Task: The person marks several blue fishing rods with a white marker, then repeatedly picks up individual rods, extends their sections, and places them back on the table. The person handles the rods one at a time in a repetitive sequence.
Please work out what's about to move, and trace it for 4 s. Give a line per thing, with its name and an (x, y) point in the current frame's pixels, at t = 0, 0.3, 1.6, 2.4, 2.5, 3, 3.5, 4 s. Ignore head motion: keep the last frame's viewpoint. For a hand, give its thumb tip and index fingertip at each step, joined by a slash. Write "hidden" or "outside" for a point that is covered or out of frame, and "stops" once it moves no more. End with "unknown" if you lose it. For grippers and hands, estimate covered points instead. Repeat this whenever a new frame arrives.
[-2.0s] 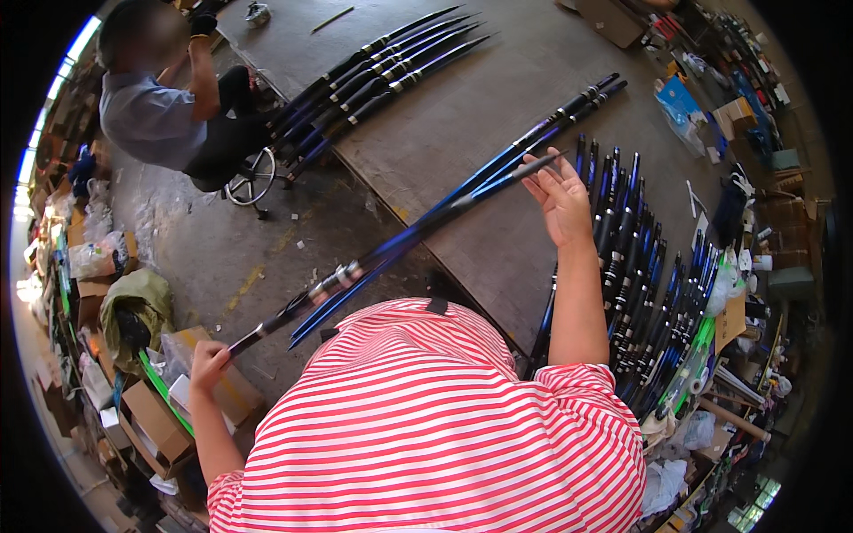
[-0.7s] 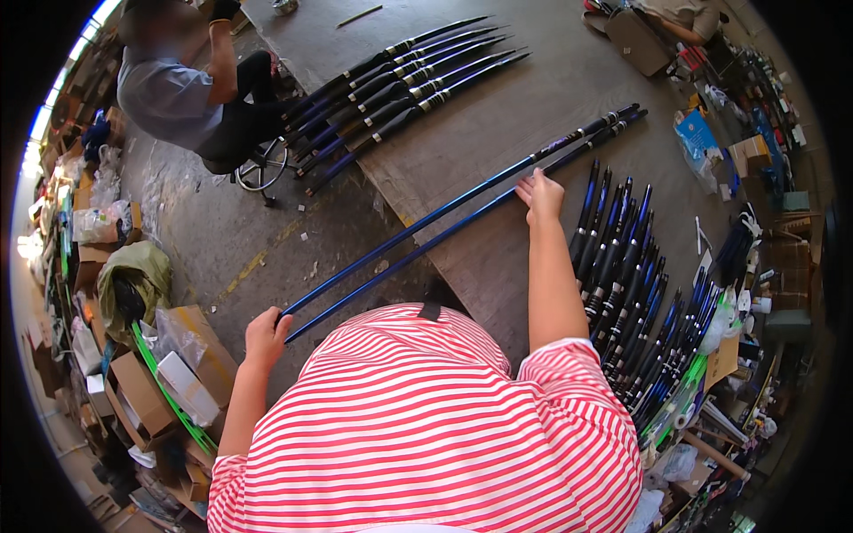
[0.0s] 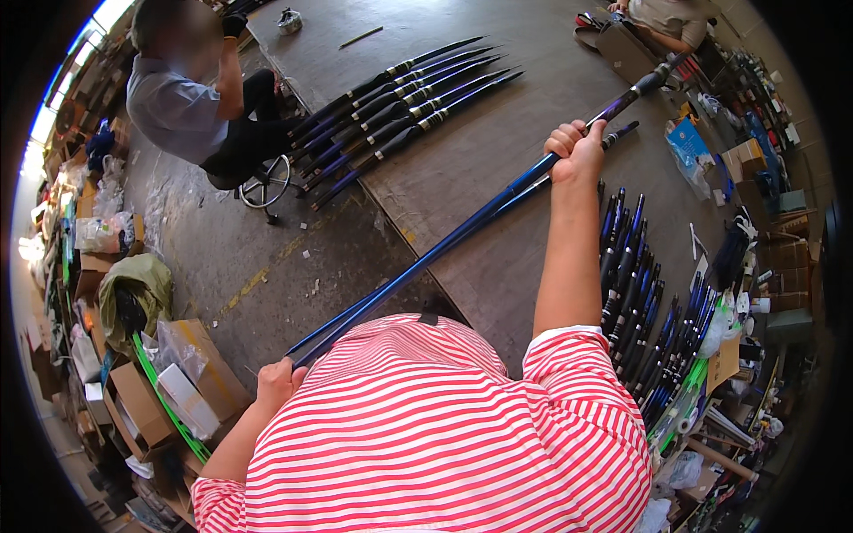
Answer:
blue and black telescopic fishing rod: (486, 211) (491, 190) (411, 275) (415, 314) (406, 324) (435, 260) (575, 319) hidden
left hand: (307, 368)/(290, 375) (332, 316)/(334, 337) (248, 365)/(251, 384) (201, 345)/(197, 361) (195, 329)/(189, 343) (304, 151)/(315, 134) (326, 302)/(331, 319) (316, 323)/(324, 336)
right hand: (605, 121)/(579, 127) (561, 151)/(511, 177) (556, 191)/(541, 191) (601, 243)/(571, 224) (570, 297)/(545, 283) (509, 419)/(496, 408) (536, 418)/(533, 406) (568, 310)/(570, 304)

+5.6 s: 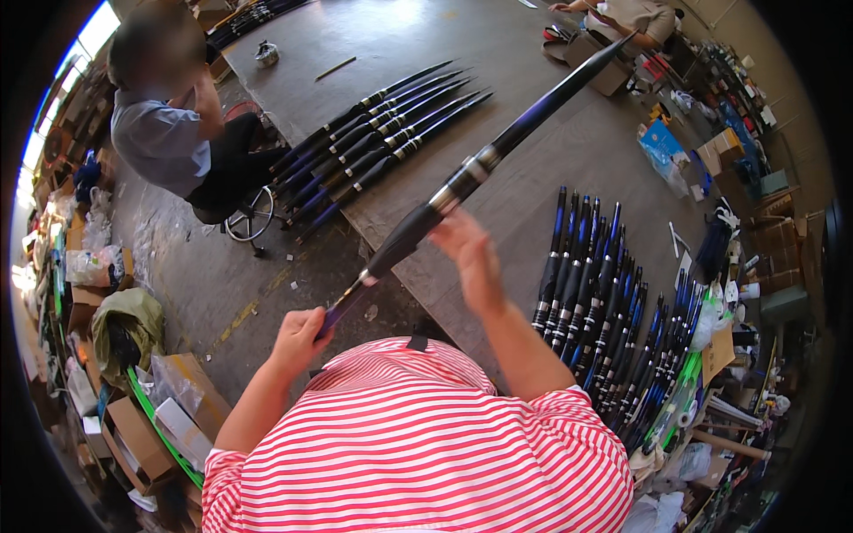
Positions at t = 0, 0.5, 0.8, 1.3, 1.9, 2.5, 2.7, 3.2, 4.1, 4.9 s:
blue and black telescopic fishing rod: (460, 184) (404, 293) (391, 298) (386, 307) (374, 313) (337, 339) (333, 343) (332, 345) (336, 344) (346, 329)
left hand: (321, 311)/(327, 342) (263, 379)/(263, 403) (246, 386)/(248, 408) (226, 396)/(228, 416) (215, 399)/(218, 415) (196, 410)/(198, 427) (194, 415)/(199, 434) (194, 419)/(198, 437) (189, 410)/(195, 428) (176, 372)/(179, 392)
right hand: (483, 241)/(446, 214) (525, 211)/(493, 212) (508, 218)/(493, 221) (529, 213)/(515, 217) (510, 223)/(498, 226) (448, 254)/(444, 257) (441, 258)/(435, 257) (436, 264)/(431, 259) (448, 265)/(440, 263) (488, 261)/(473, 268)

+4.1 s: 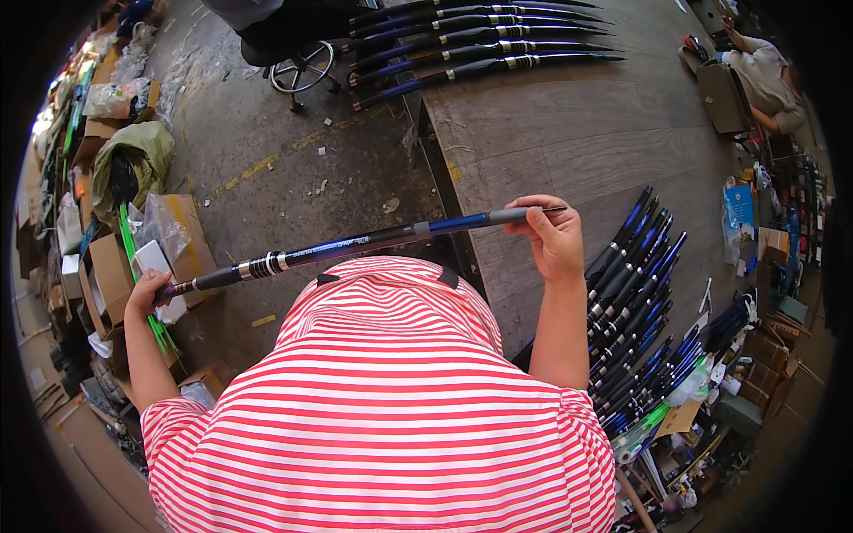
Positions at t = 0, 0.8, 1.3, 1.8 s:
blue and black telescopic fishing rod: (360, 243) (378, 232) (414, 224) (400, 271)
left hand: (166, 270)/(166, 290) (161, 225)/(159, 248) (224, 81)/(208, 92) (411, 0)/(399, 12)
right hand: (531, 209)/(521, 202) (574, 228)/(555, 227) (542, 319)/(535, 300) (431, 413)/(428, 397)

